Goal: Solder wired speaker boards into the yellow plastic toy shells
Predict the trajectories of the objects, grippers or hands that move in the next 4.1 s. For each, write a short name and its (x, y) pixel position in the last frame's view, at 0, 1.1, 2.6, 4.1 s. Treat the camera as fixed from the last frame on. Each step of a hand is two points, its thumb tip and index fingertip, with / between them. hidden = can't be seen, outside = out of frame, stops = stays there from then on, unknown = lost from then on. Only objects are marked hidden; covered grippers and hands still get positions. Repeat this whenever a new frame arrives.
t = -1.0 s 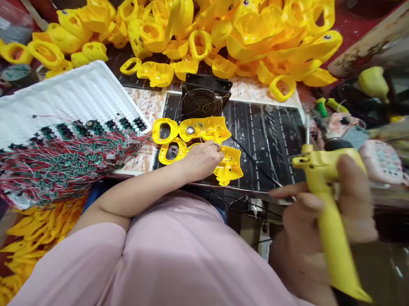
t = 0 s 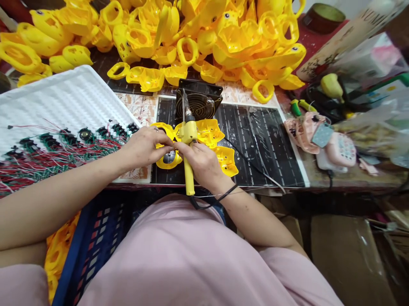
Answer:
yellow soldering gun: (189, 143) (199, 142) (249, 153) (299, 173)
yellow toy shell with speaker: (195, 133) (195, 133) (195, 133) (194, 152)
yellow toy shell with speaker: (195, 159) (194, 158) (200, 157) (214, 173)
left hand: (171, 147)/(170, 149) (171, 149)/(173, 153) (157, 131)/(164, 118) (207, 184)/(235, 178)
right hand: (183, 152)/(173, 143) (187, 152)/(181, 142) (225, 160)/(231, 148) (258, 181)/(277, 167)

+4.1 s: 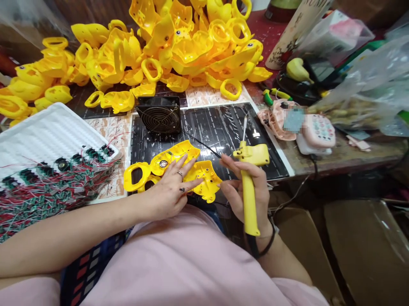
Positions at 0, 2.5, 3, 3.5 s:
yellow soldering gun: (250, 170) hidden (241, 173) (381, 216)

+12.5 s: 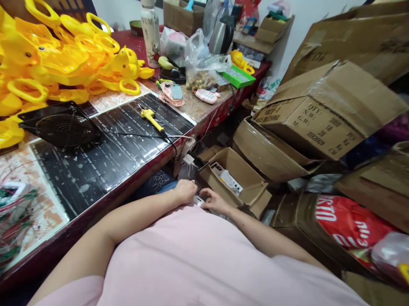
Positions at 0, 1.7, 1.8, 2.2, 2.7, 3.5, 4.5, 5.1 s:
yellow soldering gun: (151, 118) (151, 118) (151, 118) (151, 118) (151, 118) (164, 115) (161, 122) (125, 104)
pink toy shell with circuit board: (174, 92) (161, 87) (152, 97) (108, 147) (98, 161) (87, 161) (134, 145) (130, 151)
pink toy shell with circuit board: hidden (152, 93) (144, 104) (101, 157) (87, 170) hidden (81, 158) (81, 158)
right hand: (198, 209)/(196, 196) (158, 100)/(161, 74) unknown

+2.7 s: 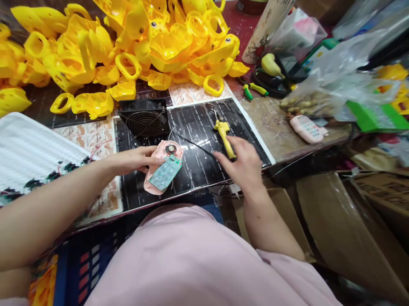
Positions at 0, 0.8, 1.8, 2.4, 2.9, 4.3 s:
yellow soldering gun: (224, 136) (251, 140) (250, 156) (236, 139) (289, 188) (230, 163)
pink toy shell with circuit board: (165, 167) (154, 159) (204, 165) (198, 170) (198, 170) (196, 166)
pink toy shell with circuit board: (154, 175) hidden (156, 160) stops
left hand: (169, 164)/(171, 158) (160, 174)/(148, 143) (221, 180)/(216, 155) (258, 143)/(237, 138) (313, 196)/(286, 186) (200, 173)/(191, 162)
right hand: (211, 154)/(221, 138) (247, 155)/(251, 156) (249, 176)/(247, 169) (257, 212)/(263, 193) (271, 211)/(281, 180) (207, 177)/(217, 170)

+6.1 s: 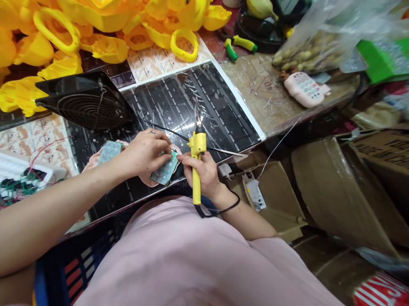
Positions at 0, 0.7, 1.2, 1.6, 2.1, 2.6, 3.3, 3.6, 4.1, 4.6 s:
yellow soldering gun: (197, 158) (196, 158) (282, 172) (239, 171) (237, 170) (234, 170) (248, 161) (214, 161) (192, 165) (269, 91)
pink toy shell with circuit board: (163, 167) (160, 166) (162, 166) (162, 167) (161, 168) (161, 168) (163, 167) (162, 165) (175, 167) (244, 104)
pink toy shell with circuit board: (105, 158) (105, 158) (105, 158) (105, 158) (105, 158) (105, 158) (105, 158) (105, 158) (90, 174) (106, 171)
left hand: (170, 154)/(168, 157) (169, 151)/(167, 153) (167, 161)/(169, 155) (168, 149)/(167, 155) (169, 151)/(168, 155) (168, 151)/(167, 155) (169, 151)/(168, 154) (145, 165)/(146, 148) (130, 181)/(133, 161) (107, 191)/(79, 165)
right hand: (185, 163)/(179, 163) (182, 164)/(178, 164) (265, 177)/(270, 133) (225, 174)/(224, 172) (221, 172)/(225, 172) (219, 174)/(221, 176) (225, 170)/(229, 143) (193, 169)/(194, 167) (167, 187)/(178, 169) (230, 110)/(250, 97)

